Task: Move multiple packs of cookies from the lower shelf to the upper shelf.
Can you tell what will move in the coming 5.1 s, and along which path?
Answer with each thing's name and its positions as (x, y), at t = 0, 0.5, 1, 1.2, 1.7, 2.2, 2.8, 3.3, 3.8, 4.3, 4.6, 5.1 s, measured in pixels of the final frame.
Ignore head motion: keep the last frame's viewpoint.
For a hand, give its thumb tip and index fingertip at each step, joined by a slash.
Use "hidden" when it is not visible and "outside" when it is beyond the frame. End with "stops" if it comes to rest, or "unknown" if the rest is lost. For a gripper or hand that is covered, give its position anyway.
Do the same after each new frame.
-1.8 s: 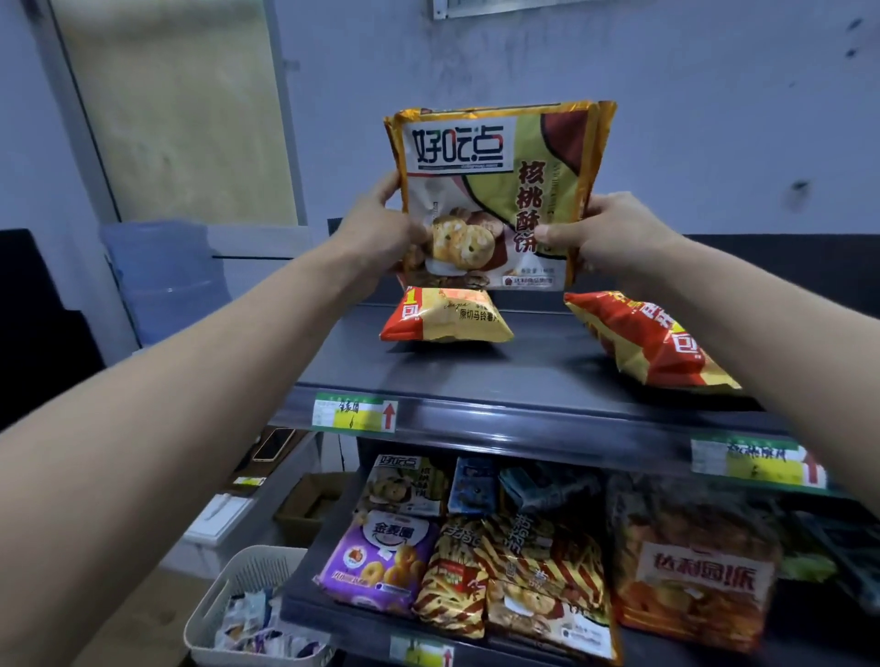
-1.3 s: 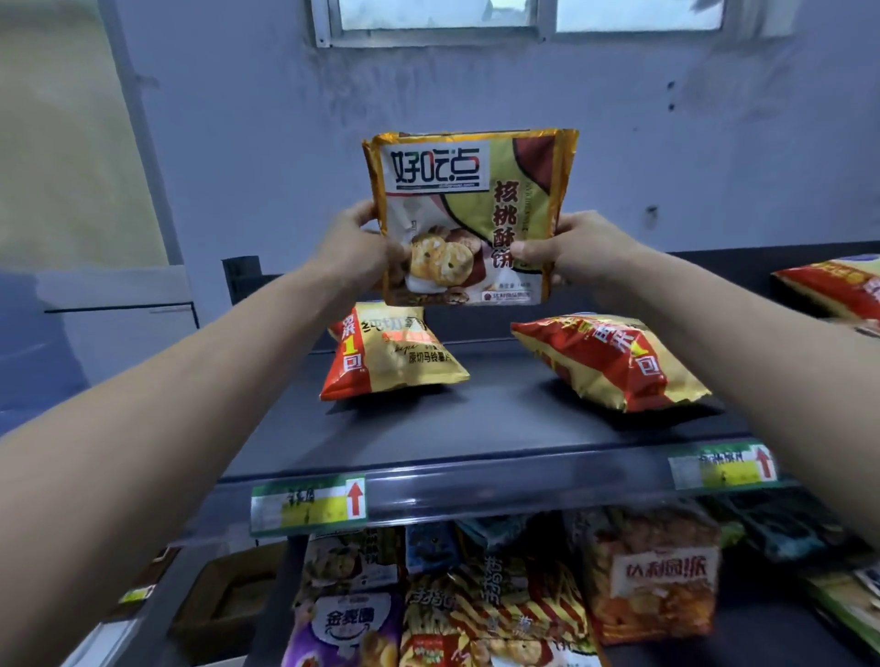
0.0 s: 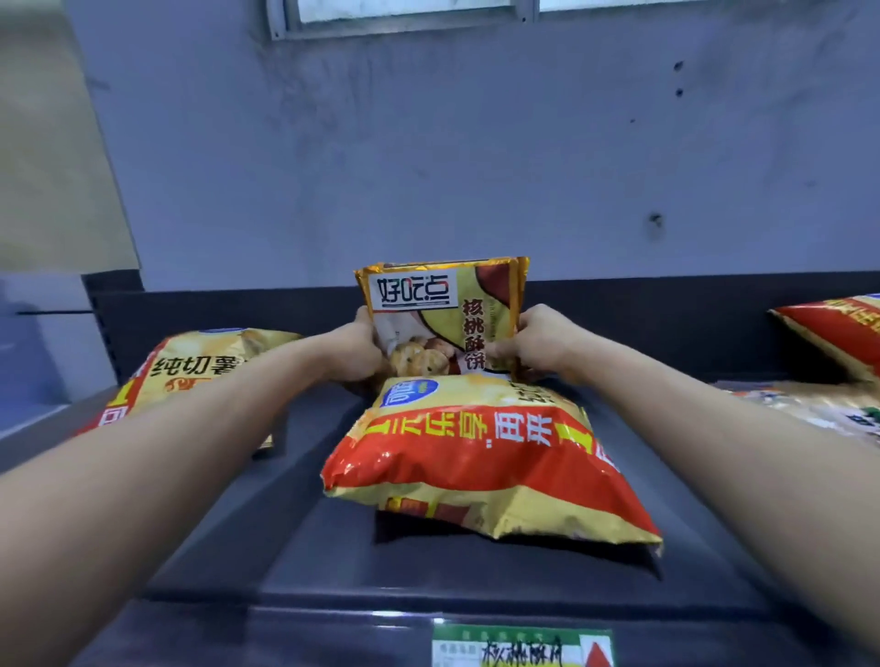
gold-edged walnut cookie pack: (443, 325) (473, 333) (475, 326) (480, 322) stops
gold-edged walnut cookie pack: hidden hidden hidden (869, 663) (869, 663) (869, 663) (869, 663) (869, 663) outside (851, 643) (841, 644) (871, 628)
left hand: (404, 369)/(384, 320) (424, 347)/(421, 332) (411, 327)/(408, 313) (454, 329)/(461, 310) unknown
right hand: (482, 350)/(491, 352) (521, 341)/(523, 345) (541, 328)/(542, 325) (555, 351)/(540, 346) unknown

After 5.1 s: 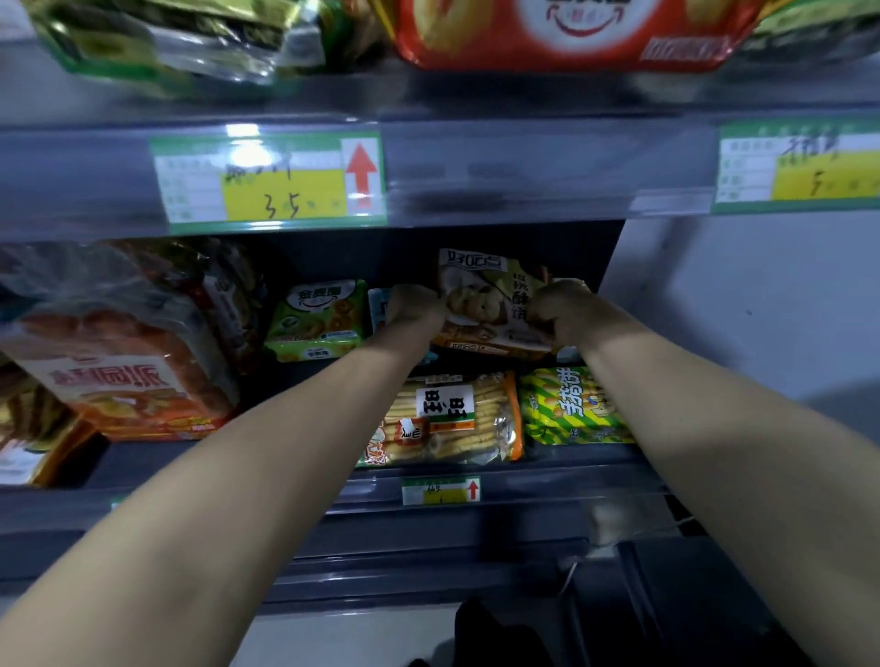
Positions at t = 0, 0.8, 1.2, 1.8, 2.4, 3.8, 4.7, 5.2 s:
gold-edged walnut cookie pack: (492, 304) (356, 404) (160, 477) hidden outside outside outside outside
left hand: (428, 299)/(429, 304) (269, 443)/(247, 420) (17, 567)/outside unknown
right hand: (535, 316)/(531, 316) (409, 439)/(419, 459) (145, 582)/(147, 628) unknown

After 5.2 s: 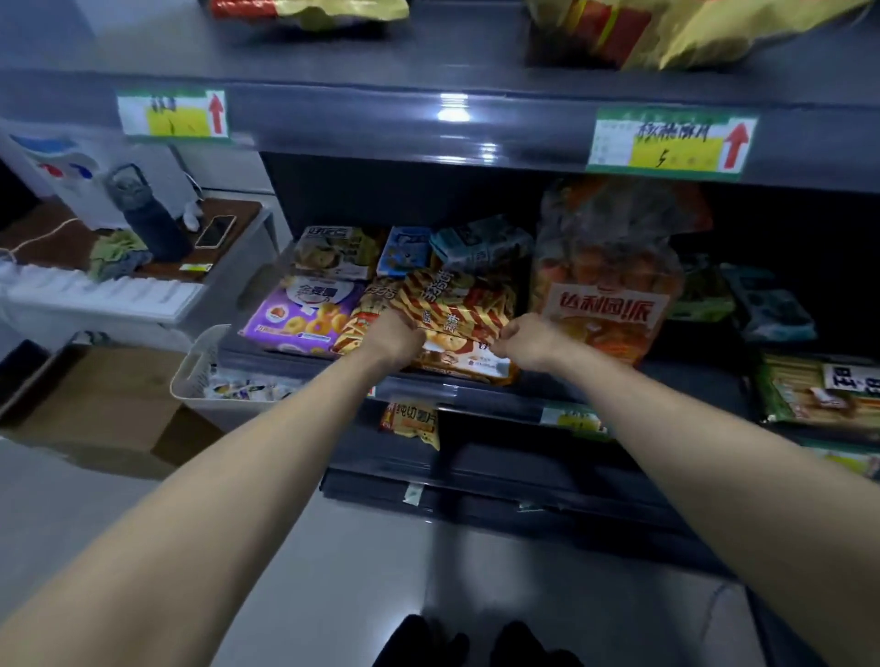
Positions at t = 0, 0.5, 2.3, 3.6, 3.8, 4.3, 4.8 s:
gold-edged walnut cookie pack: (465, 352) (469, 353) (470, 382) outside outside outside outside
red and yellow potato chip bag: (674, 27) (674, 27) (674, 27) (674, 27) (674, 27) outside outside
left hand: (419, 335)/(415, 348) (441, 350)/(434, 345) (409, 427)/(405, 403) outside outside outside outside
right hand: (494, 346)/(502, 354) (505, 360)/(495, 360) (557, 425)/(568, 423) outside outside outside outside

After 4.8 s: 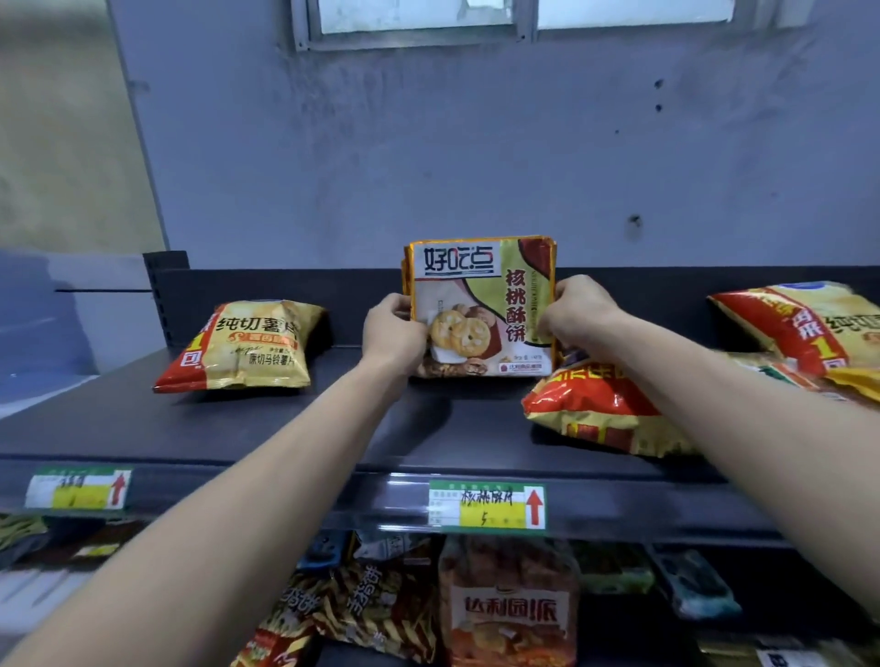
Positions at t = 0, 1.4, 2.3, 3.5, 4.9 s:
gold-edged walnut cookie pack: (483, 307) (469, 332) stops
gold-edged walnut cookie pack: (248, 543) (248, 543) (248, 543) (248, 543) (233, 534)
red and yellow potato chip bag: (612, 408) (613, 375) stops
left hand: (430, 323)/(430, 313) (404, 439)/(407, 419) outside (150, 591)/(156, 589) (176, 557)/(190, 553)
right hand: (545, 320)/(536, 318) (478, 484)/(463, 446) outside (221, 581)/(240, 564) (246, 541)/(267, 538)

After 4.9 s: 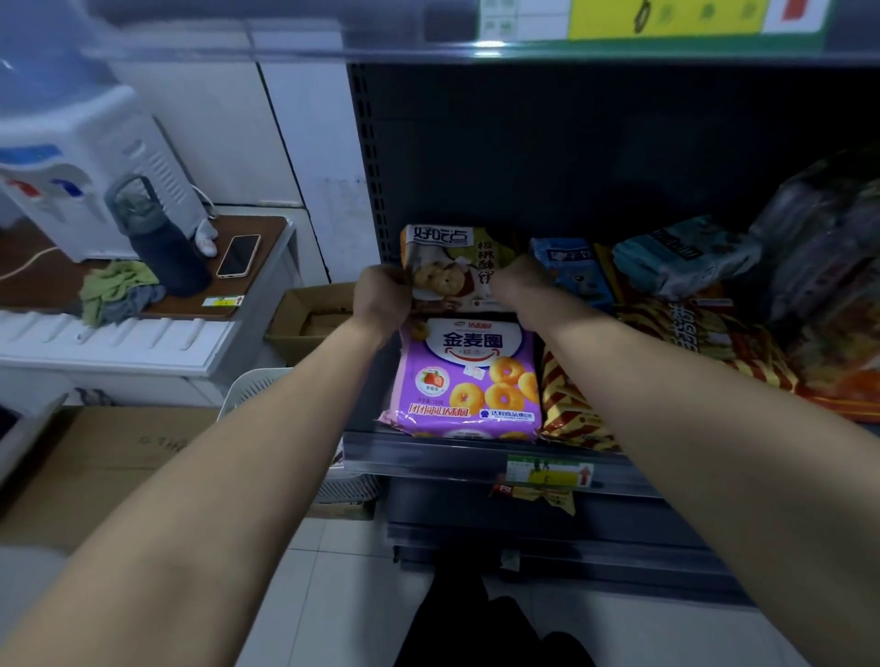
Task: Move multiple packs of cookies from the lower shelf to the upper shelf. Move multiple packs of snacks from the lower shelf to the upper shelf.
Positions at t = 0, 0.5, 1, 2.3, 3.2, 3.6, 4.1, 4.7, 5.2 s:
gold-edged walnut cookie pack: (454, 268) (456, 277) (560, 408) hidden outside outside outside stops
left hand: (403, 290)/(412, 288) (384, 311)/(388, 294) (440, 515)/(462, 565) unknown
right hand: (497, 272)/(507, 273) (531, 300)/(522, 296) (691, 467)/(715, 471) unknown

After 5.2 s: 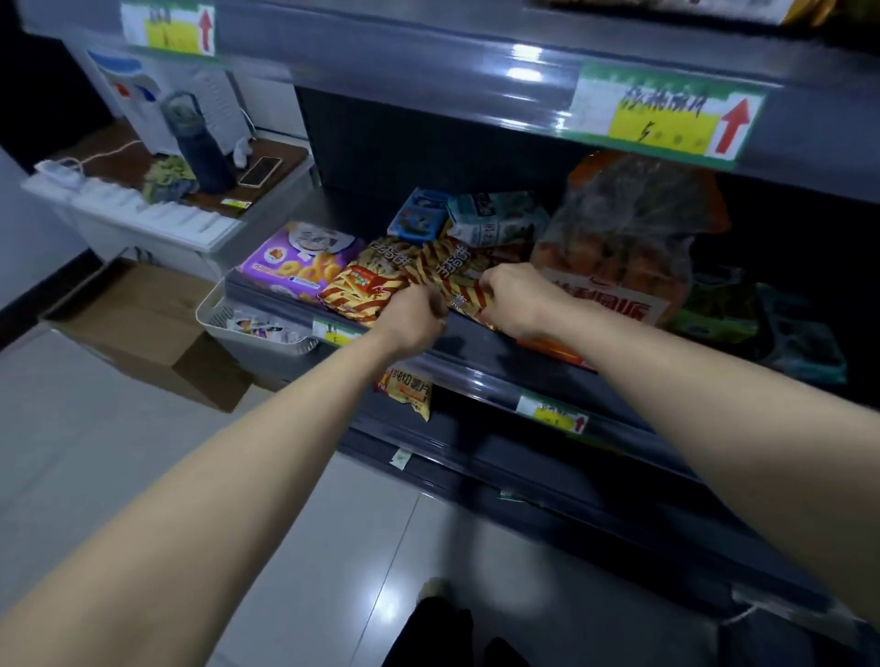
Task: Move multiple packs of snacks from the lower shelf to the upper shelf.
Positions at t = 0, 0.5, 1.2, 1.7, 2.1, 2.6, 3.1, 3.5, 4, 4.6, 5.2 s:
red and gold striped finger biscuit bag: (458, 275) (460, 277) (441, 276) (598, 387) outside hidden hidden hidden hidden outside outside
left hand: (438, 325)/(443, 318) (449, 296)/(442, 309) (431, 293)/(415, 273) (575, 417)/(566, 371) outside unknown
right hand: (496, 307)/(484, 292) (486, 280)/(481, 281) (474, 271)/(472, 259) (631, 421)/(691, 441) outside unknown

